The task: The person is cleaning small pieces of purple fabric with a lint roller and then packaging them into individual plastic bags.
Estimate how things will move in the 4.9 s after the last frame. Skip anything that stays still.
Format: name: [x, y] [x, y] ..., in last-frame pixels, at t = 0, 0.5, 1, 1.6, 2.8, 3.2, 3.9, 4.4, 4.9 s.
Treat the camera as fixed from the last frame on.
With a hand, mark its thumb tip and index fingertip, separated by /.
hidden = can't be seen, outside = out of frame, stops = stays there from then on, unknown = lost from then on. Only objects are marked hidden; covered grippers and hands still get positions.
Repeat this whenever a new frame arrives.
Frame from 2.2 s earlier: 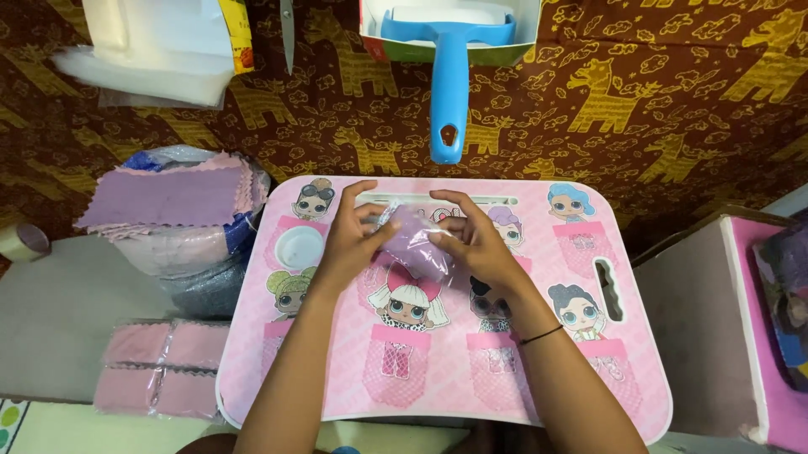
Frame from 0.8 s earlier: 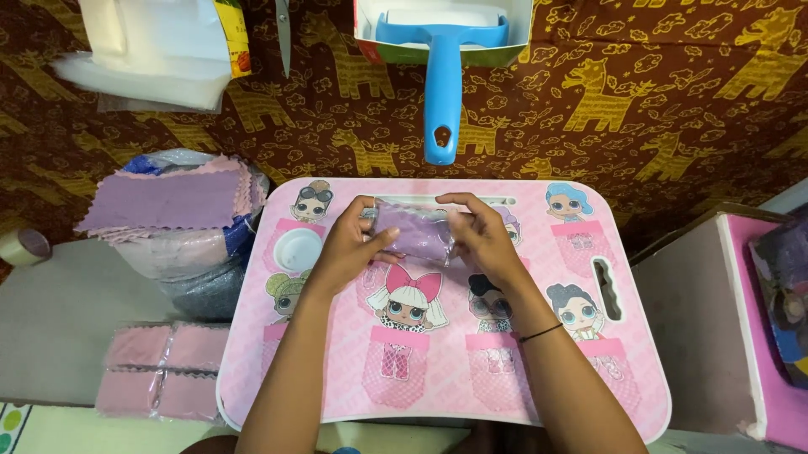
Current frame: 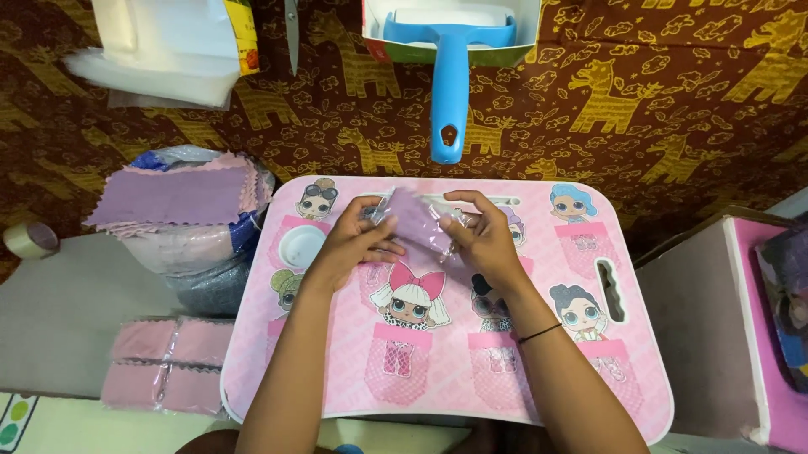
purple cloth in clear plastic bag: [415, 223] [406, 232] [304, 238] [107, 353] [146, 378] [132, 374] [132, 385] stops
purple cloth with zigzag edges: [169, 195] [169, 195] [169, 195] [169, 195] [169, 195] [169, 195] [167, 191] [206, 206] [424, 284]
left hand: [393, 221]/[385, 203] [389, 234]/[381, 199] [285, 248]/[269, 220] [83, 364]/[71, 341] [141, 383]/[123, 362] [134, 374]/[114, 346] [231, 221]/[232, 208] [266, 226]/[269, 219] [494, 324]/[490, 322]
right hand: [441, 223]/[444, 199] [440, 222]/[435, 206] [439, 222]/[435, 211] [444, 220]/[439, 207] [449, 220]/[441, 207] [444, 219]/[438, 208] [448, 219]/[438, 207] [444, 221]/[438, 209] [493, 201]/[474, 192]

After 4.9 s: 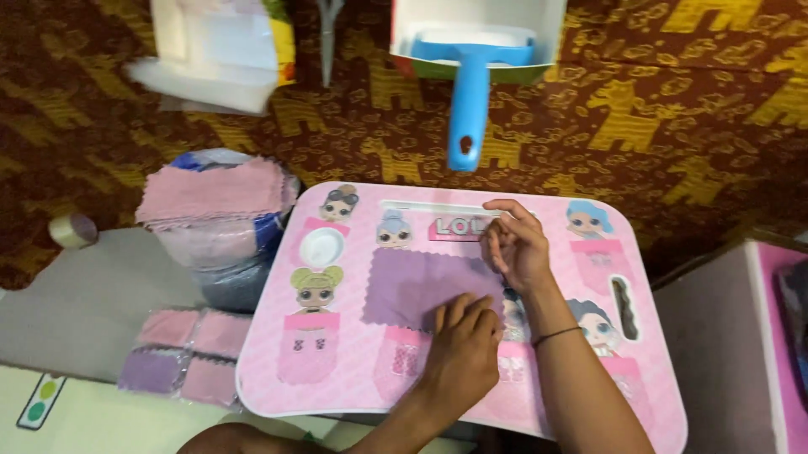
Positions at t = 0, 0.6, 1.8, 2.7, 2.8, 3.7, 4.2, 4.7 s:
blue-handled lint roller: [471, 78] [471, 78] [456, 58] [544, 275] [539, 275] [417, 268] [524, 270] [557, 298]
left hand: [499, 334]/[495, 331] [379, 252]/[381, 243] [375, 248]/[376, 243] [377, 262]/[379, 245] [377, 260]/[380, 245] [357, 245]/[371, 228] [381, 263]/[383, 233] [381, 259]/[381, 237]
right hand: [503, 213]/[486, 204] [467, 247]/[462, 247] [437, 122]/[433, 111] [573, 254]/[587, 279] [567, 249]/[583, 278] [434, 243]/[452, 255] [548, 246]/[565, 269] [589, 268]/[604, 295]

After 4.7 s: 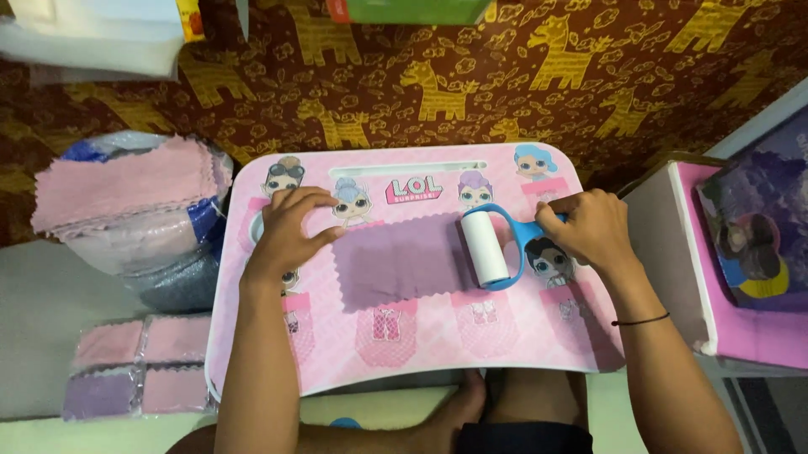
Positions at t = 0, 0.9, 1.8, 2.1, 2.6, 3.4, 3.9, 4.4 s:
blue-handled lint roller: [516, 240] [373, 274] [509, 237] [498, 283] [456, 257] [474, 302] [424, 303] [400, 238]
right hand: [542, 207]/[557, 230] [393, 247]/[416, 263] [540, 224]/[542, 234] [506, 325]/[509, 285] [463, 296]/[469, 258] [479, 352]/[492, 302] [430, 348]/[443, 299] [410, 272]/[412, 238]

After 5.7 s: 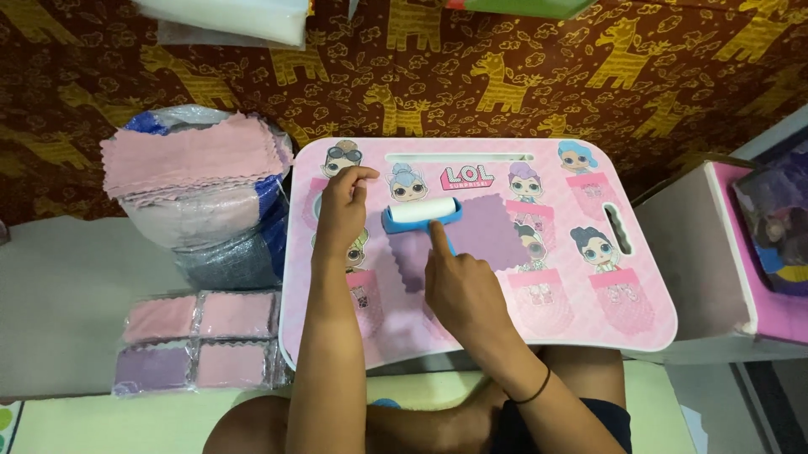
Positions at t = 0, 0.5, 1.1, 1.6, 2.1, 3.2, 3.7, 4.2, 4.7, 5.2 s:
purple cloth with zigzag edges: [457, 242] [457, 242] [457, 242] [457, 242] [444, 232] [435, 219] [434, 217] [451, 241] [438, 244] [436, 244]
blue-handled lint roller: [428, 226] [453, 299] [536, 209] [556, 179] [562, 173] stops
left hand: [360, 185]/[378, 176] [364, 188]/[382, 186] [384, 207]/[390, 199] [418, 245]/[412, 205] [390, 227]/[402, 196] [410, 226]/[412, 211] [409, 222]/[410, 217] [425, 218]/[422, 219] [406, 213]/[410, 206] [408, 222]/[411, 216]
right hand: [437, 263]/[436, 229] [466, 354]/[463, 301] [565, 243]/[564, 212] [587, 180]/[576, 165] [512, 203]/[489, 182] [474, 214]/[464, 205] [470, 210]/[466, 210] [486, 205]/[479, 205] [473, 211]/[466, 210] [518, 181]/[508, 170]

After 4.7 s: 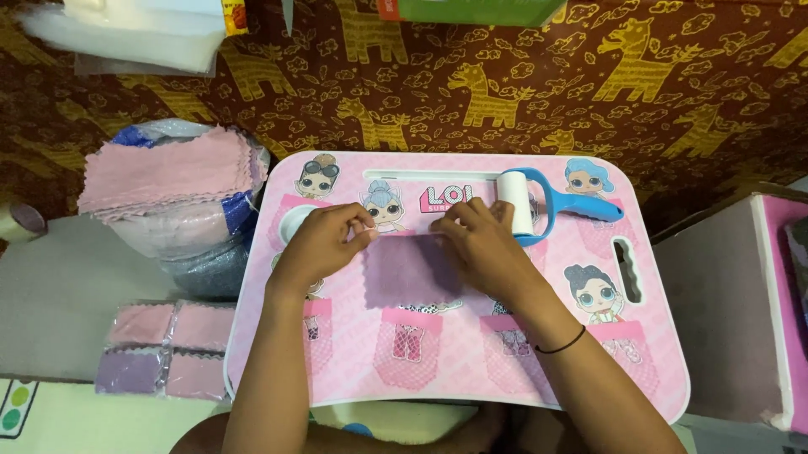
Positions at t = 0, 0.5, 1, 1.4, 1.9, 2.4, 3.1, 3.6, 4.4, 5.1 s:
blue-handled lint roller: [550, 204] [550, 204] [538, 202] [420, 260] [472, 259] [494, 244] [402, 258] [440, 254] [464, 260] [451, 265]
left hand: [366, 239]/[372, 231] [368, 249]/[373, 243] [367, 241]/[367, 241] [374, 282]/[370, 249] [370, 294]/[366, 253] [371, 300]/[364, 258] [341, 215]/[355, 217] [364, 256]/[365, 239] [364, 257]/[366, 240] [362, 247]/[360, 237]
right hand: [444, 240]/[436, 238] [497, 209]/[488, 195] [534, 183]/[547, 205] [422, 238]/[442, 256] [469, 241]/[486, 254] [490, 220]/[502, 243] [396, 235]/[420, 251] [436, 233]/[460, 254] [459, 238]/[487, 263] [444, 236]/[473, 268]

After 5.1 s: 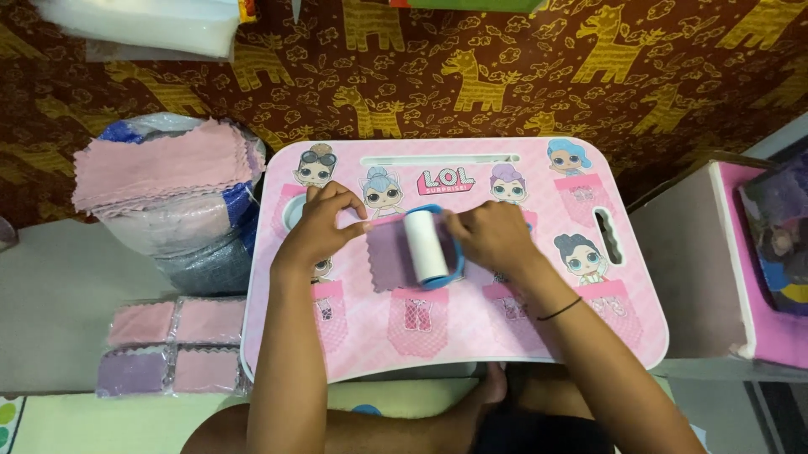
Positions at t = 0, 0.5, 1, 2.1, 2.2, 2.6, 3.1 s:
blue-handled lint roller: [453, 241] [492, 237] [436, 279] [407, 289] [397, 267] [403, 280] [507, 246]
left hand: [366, 232]/[364, 222] [363, 234]/[364, 224] [361, 235]/[363, 227] [349, 210]/[357, 215] [349, 211]/[358, 215] [349, 210]/[357, 213] [366, 208]/[367, 213]
right hand: [445, 215]/[472, 244] [494, 255]/[500, 254] [432, 299]/[449, 306] [398, 309]/[422, 314] [397, 287]/[411, 293] [397, 302]/[416, 307] [528, 272]/[522, 238]

